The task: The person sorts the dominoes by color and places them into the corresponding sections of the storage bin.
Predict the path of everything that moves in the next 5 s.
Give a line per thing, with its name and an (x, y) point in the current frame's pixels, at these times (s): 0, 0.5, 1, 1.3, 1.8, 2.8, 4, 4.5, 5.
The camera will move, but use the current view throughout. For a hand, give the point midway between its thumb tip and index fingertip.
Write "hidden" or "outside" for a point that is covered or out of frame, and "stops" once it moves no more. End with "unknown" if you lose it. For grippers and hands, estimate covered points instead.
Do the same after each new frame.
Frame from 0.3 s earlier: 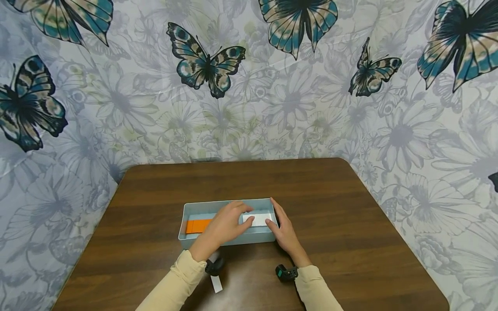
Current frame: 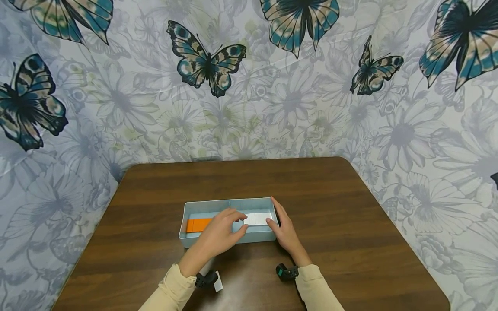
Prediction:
white domino: (217, 282) (217, 282) (217, 282) (217, 282) (217, 279) (215, 274) (222, 263) (225, 250) (230, 241)
left hand: (247, 225) (235, 245) (223, 260) (222, 269) (221, 279) (215, 279) (223, 267) (225, 254) (230, 244)

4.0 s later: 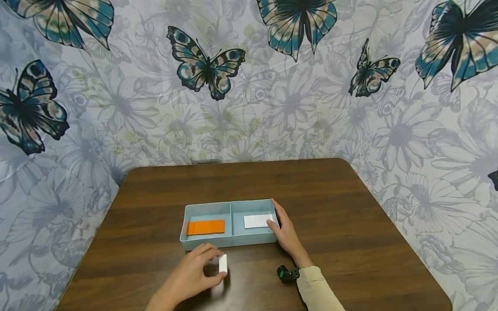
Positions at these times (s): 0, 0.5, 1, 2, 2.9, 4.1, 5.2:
white domino: (223, 264) (226, 251) (230, 243) (237, 228) (243, 208) (246, 209) (244, 212)
left hand: (224, 268) (226, 255) (231, 246) (239, 231) (244, 211) (247, 212) (243, 217)

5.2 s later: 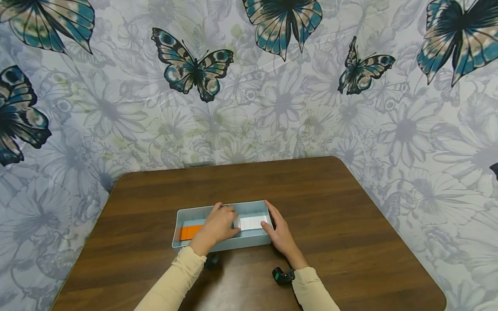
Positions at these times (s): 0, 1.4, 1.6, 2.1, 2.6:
left hand: (237, 229) (236, 230) (236, 230) (237, 230) (241, 218)

